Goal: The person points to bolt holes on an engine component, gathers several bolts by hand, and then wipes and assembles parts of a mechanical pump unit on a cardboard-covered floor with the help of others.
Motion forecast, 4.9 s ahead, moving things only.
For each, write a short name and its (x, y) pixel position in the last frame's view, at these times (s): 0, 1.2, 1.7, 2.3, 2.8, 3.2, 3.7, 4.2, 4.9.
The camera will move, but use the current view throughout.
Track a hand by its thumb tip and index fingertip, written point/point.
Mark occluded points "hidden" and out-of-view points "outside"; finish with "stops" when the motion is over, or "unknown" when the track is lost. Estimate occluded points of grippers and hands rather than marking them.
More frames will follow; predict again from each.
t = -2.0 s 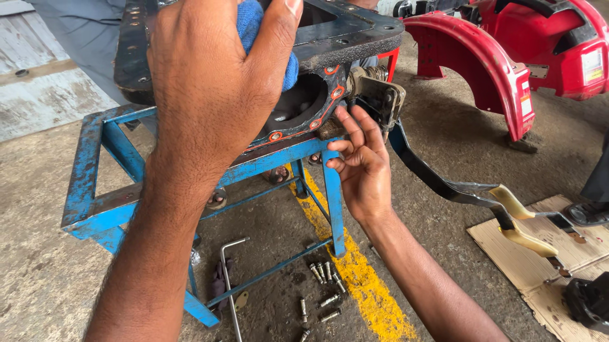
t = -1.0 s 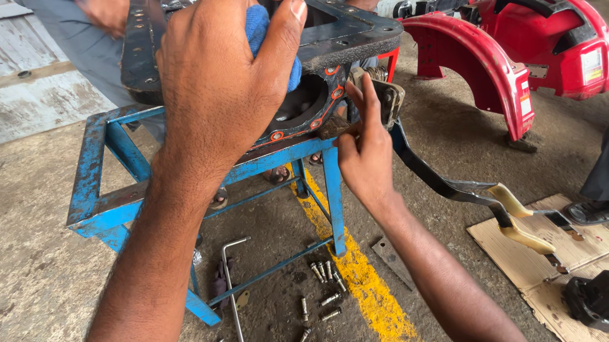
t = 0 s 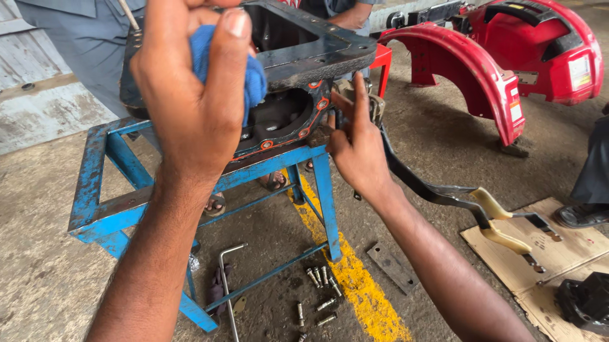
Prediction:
blue cloth rag: (228, 71) (306, 261) (354, 246) (332, 271) (258, 315) outside outside outside outside
steel bolt: (326, 319) (326, 319) (326, 319) (326, 319) (326, 319) outside (324, 338) outside (284, 336)
steel bolt: (325, 304) (325, 304) (325, 304) (325, 304) (325, 304) (325, 304) (325, 304) (325, 304) (291, 339)
left hand: (227, 22)/(229, 15) (286, 230)/(301, 225) (287, 237)/(316, 233) (291, 249)/(307, 245) (258, 280)/(271, 293) (274, 328)/(278, 325) outside outside (296, 341)/outside
right hand: (341, 135)/(367, 70) (370, 210)/(357, 184) (364, 241)/(356, 230) (327, 253)/(327, 250) (327, 319)/(320, 318) outside outside (335, 328)/(329, 325) (317, 336)/(322, 333)

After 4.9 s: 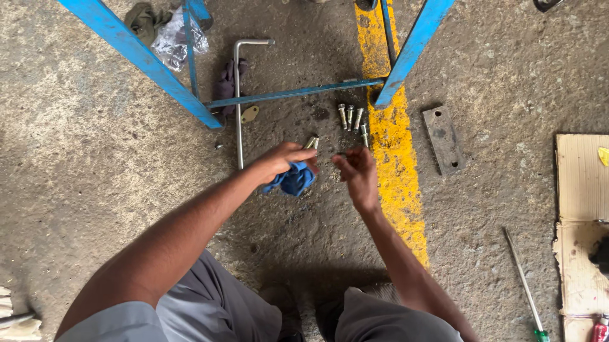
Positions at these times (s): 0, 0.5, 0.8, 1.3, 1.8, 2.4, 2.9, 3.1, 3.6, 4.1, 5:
blue cloth rag: (294, 179) (298, 180) (283, 187) (288, 198) (312, 190) (355, 165) (378, 148) (347, 171) (349, 170) (340, 180) (340, 181)
steel bolt: (308, 144) (316, 148) (320, 163) (330, 192) (335, 147) (339, 160) (344, 166) (339, 166) (343, 166) (338, 153) (328, 127)
steel bolt: (341, 155) (345, 161) (321, 169) (331, 183) (342, 152) (343, 158) (343, 163) (344, 161) (345, 155) (347, 148) (314, 140)
left hand: (315, 153)/(313, 165) (320, 159)/(318, 165) (321, 177)/(318, 189) (325, 197)/(322, 203) (335, 162)/(334, 170) (335, 150)/(345, 155) (340, 154)/(332, 175) (338, 157)/(329, 169) (339, 151)/(338, 166) (341, 138)/(334, 162) (318, 131)/(322, 143)
right hand: (338, 158)/(343, 158) (336, 159)/(336, 157) (331, 176)/(322, 166) (347, 162)/(345, 164) (316, 180)/(310, 171) (359, 169)/(357, 144) (384, 142)/(376, 135) (352, 163)/(349, 157) (355, 168)/(352, 162) (351, 169)/(346, 163) (340, 178)/(335, 173)

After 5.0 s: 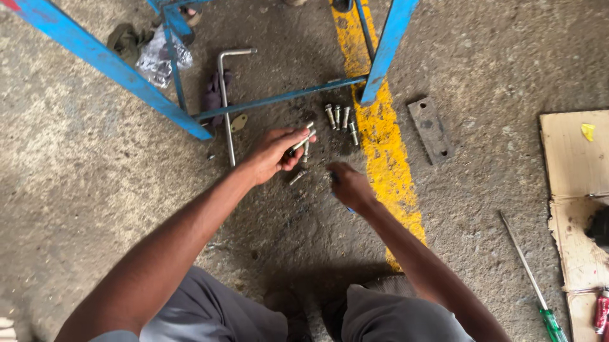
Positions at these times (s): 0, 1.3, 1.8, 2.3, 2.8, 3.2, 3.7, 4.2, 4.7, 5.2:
blue cloth rag: (335, 179) (341, 182) (344, 182) (341, 181) (343, 112) (320, 156) (271, 147) (319, 179) (287, 177) (336, 209)
steel bolt: (304, 130) (321, 118) (327, 120) (324, 113) (311, 121) (284, 179) (285, 162) (287, 144) (279, 139) hidden
steel bolt: (304, 141) (327, 122) (333, 125) (330, 121) (314, 125) (288, 174) (284, 185) (289, 150) (285, 141) hidden
steel bolt: (298, 177) (345, 137) (341, 137) (343, 133) (333, 50) (305, 130) (212, 146) stops
left hand: (306, 131)/(312, 143) (324, 132)/(330, 130) (330, 134)/(339, 128) (326, 129)/(335, 126) (313, 131)/(315, 132) (275, 180)/(274, 183) (272, 189)/(273, 190) (291, 155)/(288, 157) (285, 145)/(285, 151) (366, 185)/(370, 145)
right hand: (334, 175)/(330, 171) (342, 152)/(340, 148) (340, 154)/(338, 147) (343, 151)/(340, 145) (333, 74)/(335, 68) (298, 138)/(301, 132) (252, 130)/(247, 114) (325, 155)/(316, 156) (280, 177)/(283, 162) (364, 153)/(354, 155)

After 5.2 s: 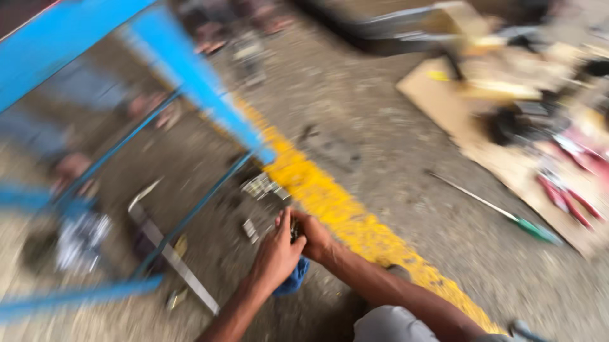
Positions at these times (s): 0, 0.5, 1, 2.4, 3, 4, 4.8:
blue cloth rag: (293, 276) (374, 216) (464, 113) (544, 41) stops
left hand: (304, 238)/(286, 205) (405, 180)/(408, 182) (509, 87)/(489, 89) (593, 60)/(571, 67) (600, 55)/(580, 62) (595, 57)/(575, 64) (597, 55)/(580, 59)
right hand: (291, 209)/(283, 216) (439, 264)/(438, 253) (536, 205)/(541, 194) (551, 137)/(550, 116) (536, 144)/(532, 125) (539, 148)/(539, 128) (536, 151)/(532, 133)

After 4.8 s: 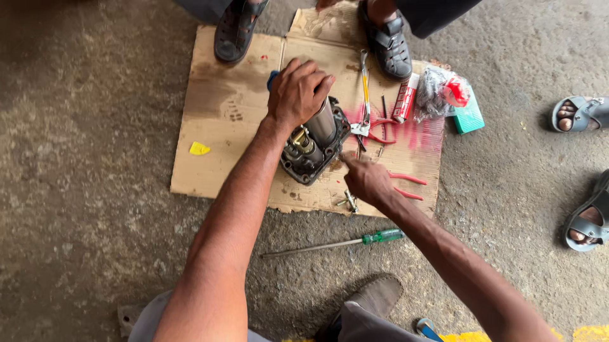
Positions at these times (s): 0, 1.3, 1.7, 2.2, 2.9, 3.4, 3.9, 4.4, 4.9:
blue cloth rag: (273, 80) (268, 84) (268, 84) (270, 84) (272, 79) (317, 189) (356, 285) (343, 269) (299, 219)
small red and white sealant tube: (379, 191) (379, 191) (379, 191) (379, 191) (371, 186) (364, 181) (407, 268) (384, 244) (358, 130)
left hand: (333, 78)/(323, 81) (327, 79)/(317, 81) (328, 78)/(317, 82) (329, 81)/(319, 83) (326, 74)/(320, 76) (360, 151)/(349, 149) (392, 252)/(384, 264) (371, 239)/(373, 234) (337, 197)/(321, 204)
right hand: (354, 170)/(341, 150) (336, 185)/(322, 168) (329, 199)/(318, 181) (340, 184)/(328, 159) (379, 192)/(376, 182) (369, 193)/(360, 188) (415, 271)/(401, 245) (399, 256)/(388, 242) (363, 136)/(362, 138)

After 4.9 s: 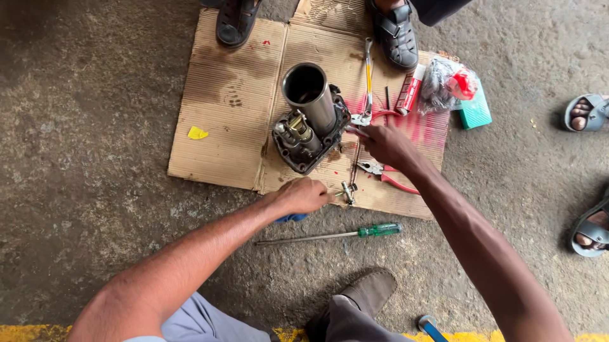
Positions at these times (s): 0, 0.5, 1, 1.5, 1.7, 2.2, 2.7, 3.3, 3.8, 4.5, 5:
blue cloth rag: (291, 218) (296, 220) (287, 212) (282, 208) (272, 196) (252, 184) (247, 185) (290, 209) (301, 213) (302, 213) (236, 61)
small red and white sealant tube: (358, 131) (346, 137) (343, 134) (339, 145) (337, 149) (315, 169) (329, 179) (347, 191) (346, 195) (356, 197) (422, 151)
left hand: (332, 198)/(315, 204) (325, 206)/(309, 214) (320, 205)/(304, 205) (316, 207)/(301, 205) (313, 207)/(302, 199) (288, 202)/(285, 190) (279, 205)/(276, 192) (324, 197)/(320, 197) (339, 183)/(332, 196) (349, 187)/(343, 188) (313, 42)/(296, 35)
right hand: (362, 137)/(361, 140) (360, 133)/(360, 137) (358, 131)/(354, 133) (363, 137)/(357, 141) (351, 145)/(343, 149) (325, 165)/(327, 171) (307, 166)/(311, 181) (349, 196)/(347, 202) (353, 201)/(349, 202) (364, 197)/(358, 203) (360, 145)/(350, 125)

